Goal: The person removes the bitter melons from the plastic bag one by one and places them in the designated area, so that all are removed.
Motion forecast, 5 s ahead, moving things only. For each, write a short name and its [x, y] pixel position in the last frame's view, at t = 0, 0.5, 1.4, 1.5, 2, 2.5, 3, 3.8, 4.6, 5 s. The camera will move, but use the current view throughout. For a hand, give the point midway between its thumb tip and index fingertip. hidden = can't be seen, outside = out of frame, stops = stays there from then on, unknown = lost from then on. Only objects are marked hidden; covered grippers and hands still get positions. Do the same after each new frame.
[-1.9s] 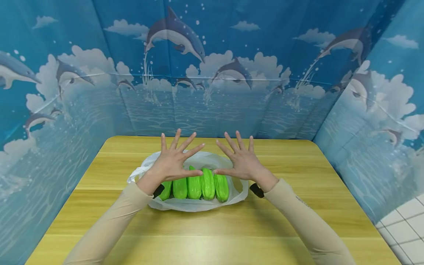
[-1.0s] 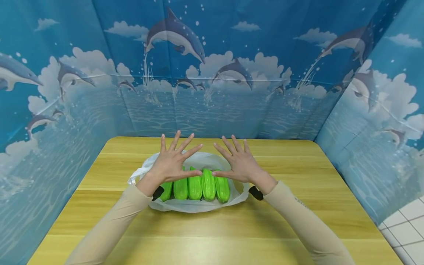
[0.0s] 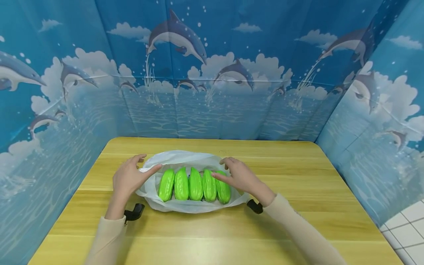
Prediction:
green bitter melon: [224, 188] [224, 188] [222, 185] [222, 185] [222, 185] [223, 185] [220, 184] [219, 182] [221, 175] [226, 171]
left hand: [160, 161] [153, 168] [152, 171] [152, 171] [152, 171] [152, 170] stops
right hand: [222, 170] [223, 175] [226, 181] [226, 181] [226, 178] [227, 177] [224, 178] [224, 175] [227, 168] [231, 164]

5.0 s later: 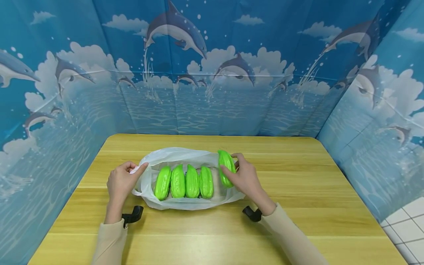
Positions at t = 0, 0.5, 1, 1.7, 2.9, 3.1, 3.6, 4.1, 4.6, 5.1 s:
green bitter melon: [227, 169] [232, 166] [236, 164] [244, 162] [254, 163] [255, 163] [255, 167] [255, 171] [255, 174] [254, 176]
right hand: [232, 161] [238, 158] [242, 157] [250, 155] [261, 156] [262, 156] [262, 160] [262, 164] [262, 166] [261, 170]

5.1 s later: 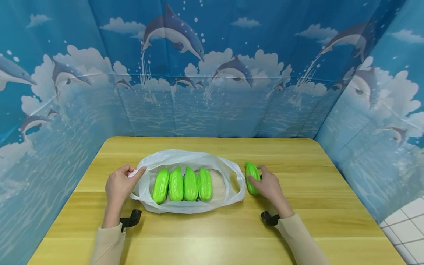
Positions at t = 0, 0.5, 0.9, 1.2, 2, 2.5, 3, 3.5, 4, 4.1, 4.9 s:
right hand: [259, 171] [259, 172] [260, 172] [260, 172] [260, 172] [259, 173] [259, 169] [257, 164] [249, 165] [245, 166] [224, 174]

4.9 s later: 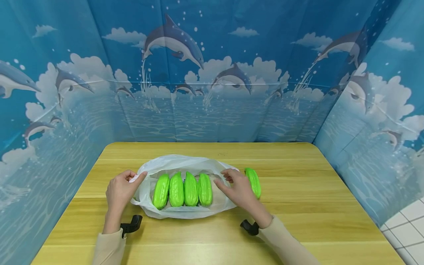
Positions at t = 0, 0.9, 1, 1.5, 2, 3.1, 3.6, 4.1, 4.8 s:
right hand: [224, 178] [216, 180] [215, 180] [214, 181] stops

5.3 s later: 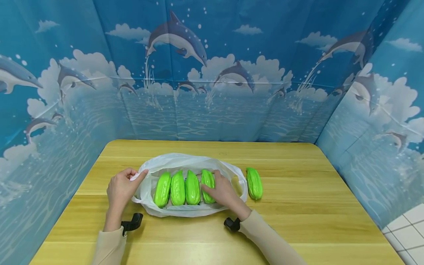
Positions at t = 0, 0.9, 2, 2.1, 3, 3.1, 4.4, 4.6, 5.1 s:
green bitter melon: [208, 186] [208, 184] [211, 180] [211, 179] [223, 175] [225, 174] [248, 168] [251, 168] [259, 169]
right hand: [214, 178] [214, 176] [216, 172] [217, 172] [229, 167] [231, 166] [253, 161] [257, 161] [265, 162]

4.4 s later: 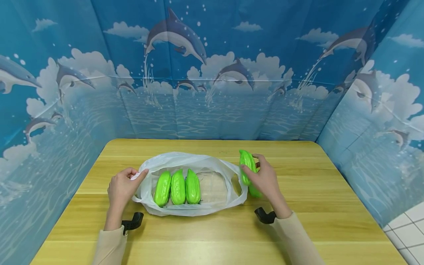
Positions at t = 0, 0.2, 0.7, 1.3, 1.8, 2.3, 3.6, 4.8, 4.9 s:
green bitter melon: [248, 167] [251, 167] [259, 168] [266, 172] [267, 176] [268, 178] [267, 181] stops
right hand: [254, 160] [257, 160] [266, 160] [271, 164] [274, 168] [273, 170] [273, 173] [275, 170] [275, 168]

